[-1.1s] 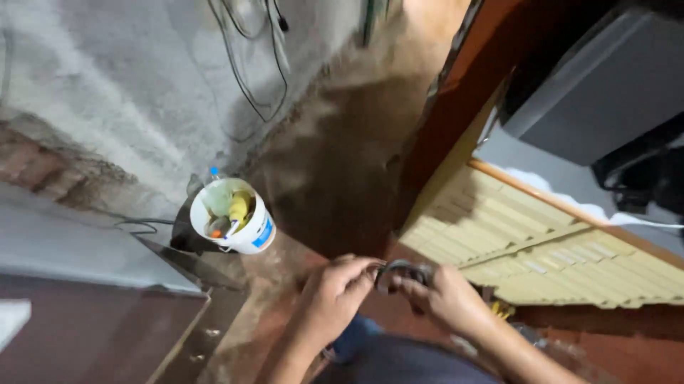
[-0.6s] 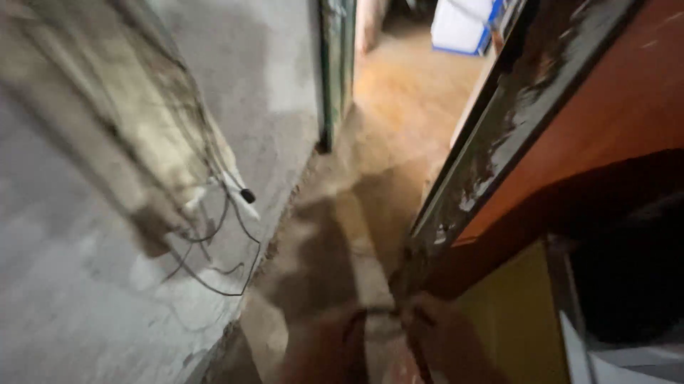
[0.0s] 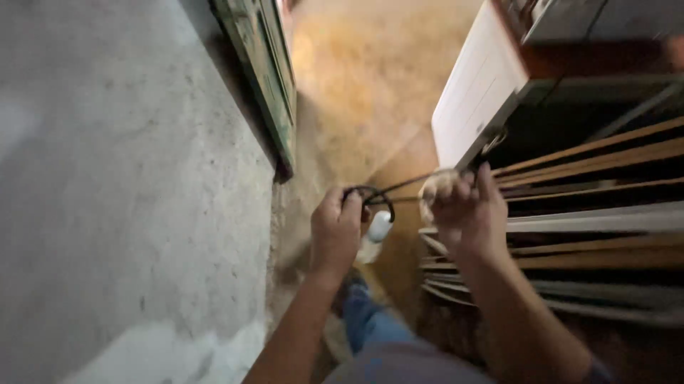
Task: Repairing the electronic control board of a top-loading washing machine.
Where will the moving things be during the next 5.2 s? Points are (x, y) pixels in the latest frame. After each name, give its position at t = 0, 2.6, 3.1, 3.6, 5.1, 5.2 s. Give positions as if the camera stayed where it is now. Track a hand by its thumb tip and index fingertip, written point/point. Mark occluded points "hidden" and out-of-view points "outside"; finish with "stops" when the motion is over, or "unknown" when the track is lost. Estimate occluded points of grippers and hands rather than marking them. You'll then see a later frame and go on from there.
large plastic syringe with black hose: (381, 201) outside outside outside outside outside
left hand: (358, 207)/(359, 198) outside outside outside outside outside

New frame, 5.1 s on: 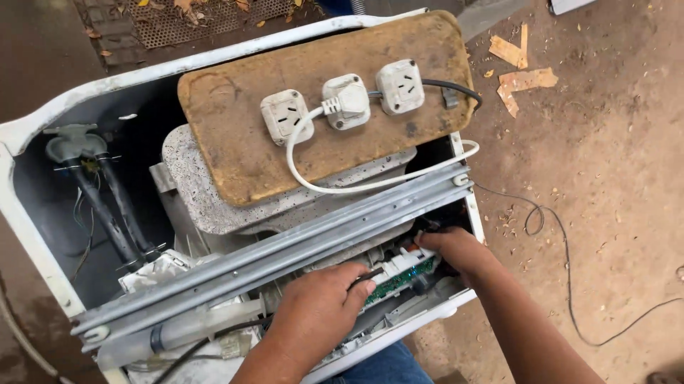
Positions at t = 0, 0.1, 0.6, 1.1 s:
large plastic syringe with black hose: (208, 339) (213, 334) (196, 347) (221, 334)
green control board in white plastic housing: (392, 278) (393, 279) (370, 289) (398, 289)
left hand: (370, 285)/(363, 277) (368, 282)/(360, 275) (319, 284)/(309, 268) (362, 290)/(359, 289)

